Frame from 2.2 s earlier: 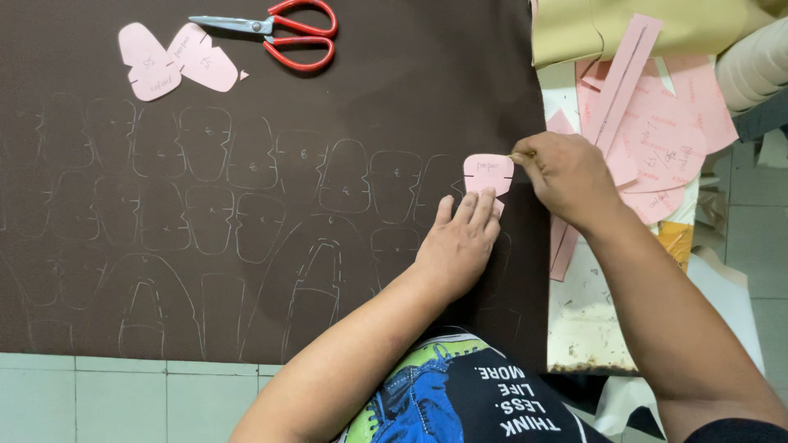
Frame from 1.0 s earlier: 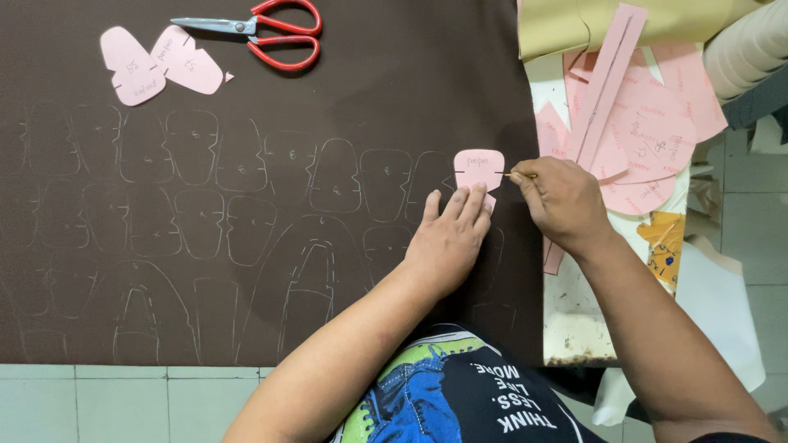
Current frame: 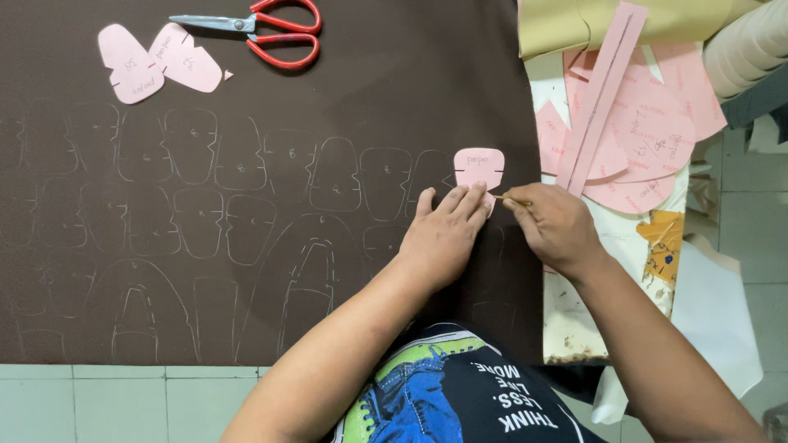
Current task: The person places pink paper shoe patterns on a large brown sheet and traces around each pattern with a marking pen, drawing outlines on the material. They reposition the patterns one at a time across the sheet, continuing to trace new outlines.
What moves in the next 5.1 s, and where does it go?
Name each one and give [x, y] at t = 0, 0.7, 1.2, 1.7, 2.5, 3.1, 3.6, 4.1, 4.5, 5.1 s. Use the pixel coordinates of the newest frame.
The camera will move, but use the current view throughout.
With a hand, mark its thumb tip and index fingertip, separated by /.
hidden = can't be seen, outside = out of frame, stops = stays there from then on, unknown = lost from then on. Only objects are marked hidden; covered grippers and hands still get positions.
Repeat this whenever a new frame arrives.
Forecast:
pink rounded notched paper pattern: [478, 176] [469, 179] [465, 175] [454, 176] [324, 230] [311, 231] [320, 234] [325, 233] [333, 228] [336, 220]
thin gold marking pen: [512, 199] [483, 230] [473, 224] [468, 225] [460, 227] [427, 207] [427, 209] [447, 207] [497, 175] [492, 167]
left hand: [467, 230]/[488, 197] [443, 221]/[470, 207] [431, 215]/[462, 202] [422, 239]/[449, 204] [323, 229]/[359, 226] [309, 220]/[354, 225] [316, 222]/[360, 231] [323, 221]/[367, 231] [331, 218]/[372, 226] [335, 210]/[374, 218]
right hand: [509, 204]/[509, 198] [476, 235]/[480, 228] [469, 225]/[472, 220] [468, 180]/[473, 139] [467, 195]/[439, 220] [407, 209]/[409, 203] [407, 208]/[410, 204] [425, 206]/[430, 203] [474, 171]/[481, 168] [472, 161]/[476, 161]

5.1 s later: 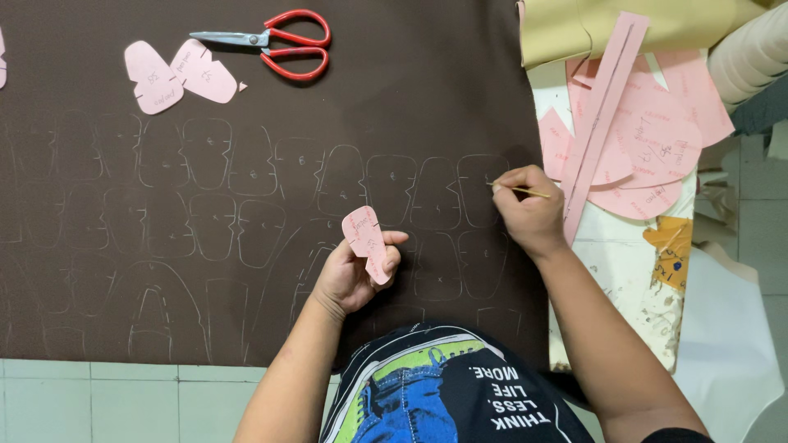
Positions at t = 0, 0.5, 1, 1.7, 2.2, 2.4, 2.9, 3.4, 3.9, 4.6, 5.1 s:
pink rounded notched paper pattern: [366, 240] [370, 239] [310, 234] [348, 291] [350, 254] [345, 250] [373, 232] [397, 181] [145, 203] [55, 153] [59, 179]
thin gold marking pen: [520, 190] hidden hidden hidden hidden [368, 271] [398, 255] [424, 201] [273, 190] [67, 176] [66, 203]
left hand: [365, 230]/[403, 238] [356, 248]/[366, 253] [302, 249]/[312, 254] [325, 317]/[337, 309] [105, 282]/[65, 252] [91, 287]/[54, 257] [111, 272]/[76, 241] [118, 229]/[75, 196] outside outside outside
right hand: [499, 183]/[504, 183] [581, 254]/[571, 245] [531, 308]/[530, 299] [369, 333]/[370, 313] [349, 275]/[356, 274] [347, 269]/[352, 277] [376, 252]/[378, 261] [401, 198]/[401, 215] [153, 234]/[162, 236] [58, 180]/[71, 189] [52, 200]/[74, 211]

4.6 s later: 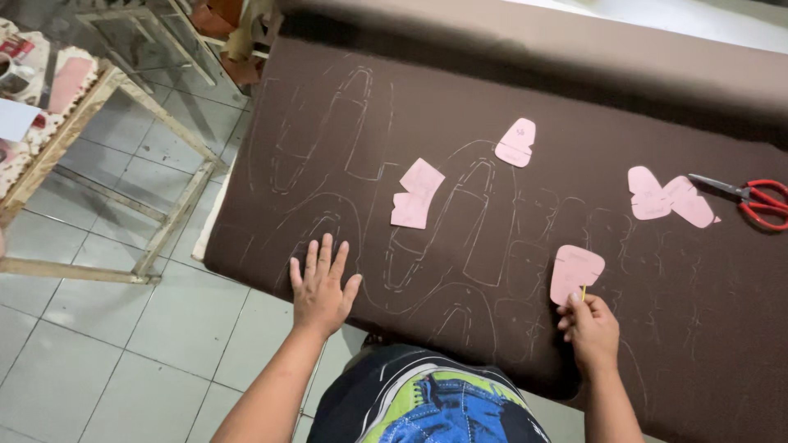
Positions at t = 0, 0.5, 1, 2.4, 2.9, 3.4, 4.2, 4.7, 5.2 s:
pink rounded notched paper pattern: [574, 272] [573, 293] [530, 256] [423, 161] [426, 160] [424, 159] [429, 159] [425, 156] [418, 152]
thin gold marking pen: [584, 294] [584, 316] hidden [459, 163] [449, 171] [518, 159] [484, 165] [463, 168] [547, 192]
pink angular notched paper pattern: [417, 193] [410, 210] [378, 219] stops
narrow tapered pink paper pattern: [516, 143] [516, 143] [516, 143] [516, 143] [516, 143] [516, 143] [516, 143] [516, 143] [544, 158]
left hand: [357, 278]/[342, 244] [415, 280]/[432, 251] [395, 221]/[397, 202] [404, 191]/[409, 136] [406, 190]/[412, 138] [405, 190]/[411, 137] [409, 187]/[415, 137] [405, 185]/[411, 133] [398, 179]/[408, 150]
right hand: [573, 294]/[567, 300] [572, 310]/[566, 318] [529, 280]/[521, 278] [453, 164]/[457, 158] [425, 190]/[448, 161] [506, 171]/[506, 162] [442, 169]/[457, 151] [450, 170]/[465, 152] [523, 182]/[571, 179]

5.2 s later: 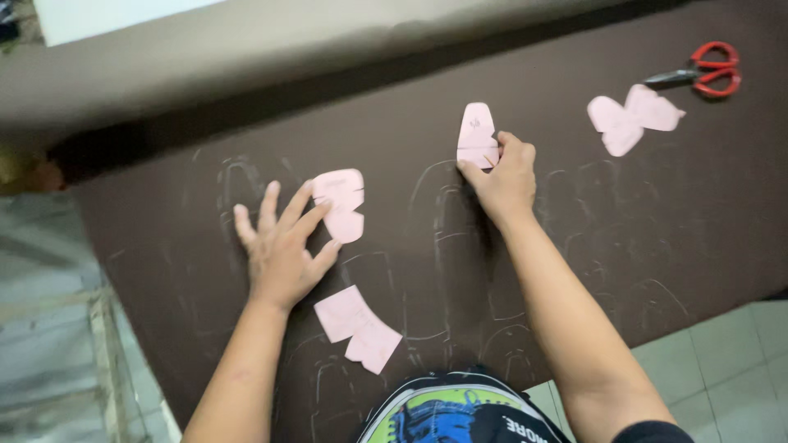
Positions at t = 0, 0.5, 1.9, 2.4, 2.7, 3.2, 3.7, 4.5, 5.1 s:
pink rounded notched paper pattern: [341, 203] [320, 199] hidden [329, 188] [333, 184] [332, 185] [328, 186] [331, 177] [344, 182]
thin gold marking pen: [490, 161] hidden hidden [402, 167] hidden hidden hidden hidden hidden
narrow tapered pink paper pattern: [477, 137] [503, 75] stops
pink rounded notched paper pattern: [613, 126] [589, 114] [376, 174] [374, 174] stops
left hand: [340, 247]/[328, 207] [319, 241]/[307, 203] unknown
right hand: [462, 164]/[505, 134] [567, 122]/[629, 103] [395, 204]/[394, 151] [391, 218]/[391, 149] [377, 199]/[379, 151] [358, 207]/[351, 155] [354, 214]/[351, 151] [358, 207]/[350, 148] [370, 210]/[362, 152]

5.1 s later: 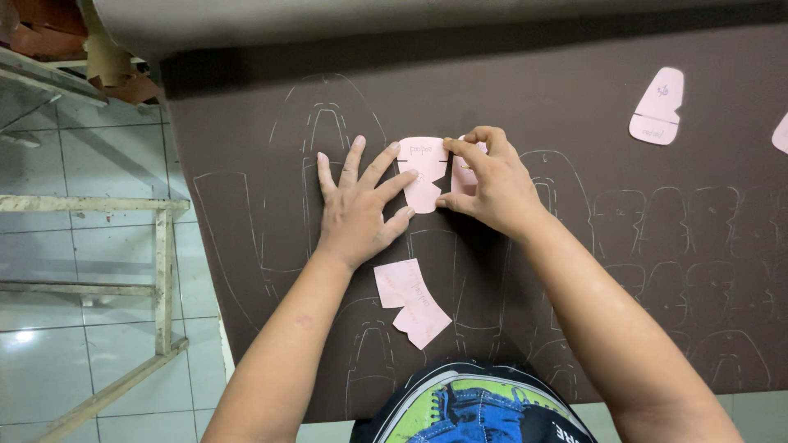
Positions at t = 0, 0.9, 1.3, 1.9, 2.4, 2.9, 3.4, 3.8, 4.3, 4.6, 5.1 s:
pink rounded notched paper pattern: [422, 172] [438, 144] [431, 158] [424, 152] [430, 146] [423, 144] [426, 145] [424, 142] stops
thin gold marking pen: hidden hidden hidden hidden [454, 114] [455, 126] [456, 137] [453, 149] [446, 157] [442, 159] [422, 186]
left hand: [410, 214]/[413, 172] [455, 226]/[448, 213] [447, 215]/[442, 177] [452, 204]/[442, 176] [441, 195]/[437, 181] [435, 192]/[431, 176] [417, 184]/[432, 172] [413, 181]/[426, 171] [407, 177]/[421, 167] [401, 171]/[420, 165] [404, 169]/[421, 163]
right hand: [442, 206]/[448, 144] [419, 176]/[425, 171] [424, 150]/[416, 131] [414, 126]/[414, 122] [458, 113]/[462, 108] [457, 138]/[459, 132] [462, 143]/[466, 136] [459, 156]/[460, 149] [453, 164]/[455, 159] [452, 173]/[453, 167] [423, 192]/[422, 183]

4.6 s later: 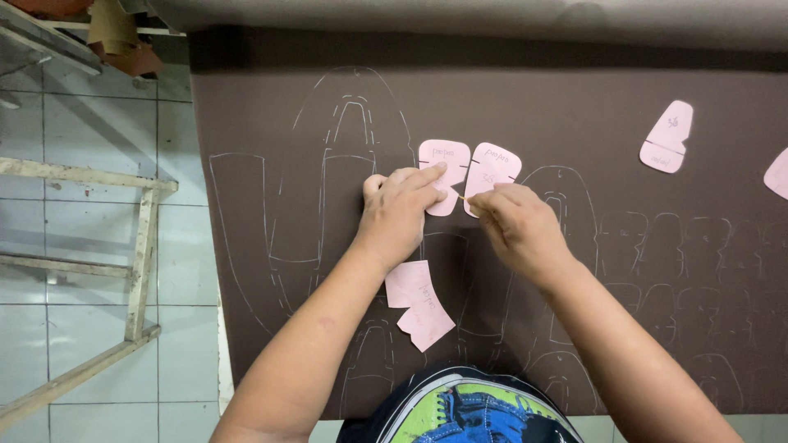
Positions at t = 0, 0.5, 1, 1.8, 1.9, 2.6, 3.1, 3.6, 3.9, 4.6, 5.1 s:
pink rounded notched paper pattern: [443, 174] [444, 173] [440, 168] [420, 163] [419, 163] [459, 169] [458, 162] [454, 160] [452, 160] [452, 160] [448, 155]
thin gold marking pen: [465, 197] [445, 222] [492, 164] hidden hidden hidden hidden [503, 157] stops
pink rounded notched paper pattern: [491, 176] [491, 176] [491, 176] [473, 171] [504, 161] [574, 150] stops
left hand: [422, 202]/[441, 199] [424, 201]/[442, 196] [437, 212]/[435, 195] [422, 147]/[414, 121] [428, 137]/[416, 131] [430, 194]/[429, 145] [434, 199]/[433, 156] [431, 198]/[432, 160] [431, 199]/[429, 171] [430, 195]/[436, 167] [424, 191]/[432, 163]
right hand: [475, 211]/[476, 206] [445, 228]/[446, 220] [486, 168]/[487, 165] [436, 207]/[444, 176] [460, 194]/[465, 167] [478, 170]/[478, 171] [499, 149]/[492, 135] [476, 168]/[483, 143] [478, 170]/[482, 143] [479, 169]/[484, 144] [469, 171]/[480, 141]

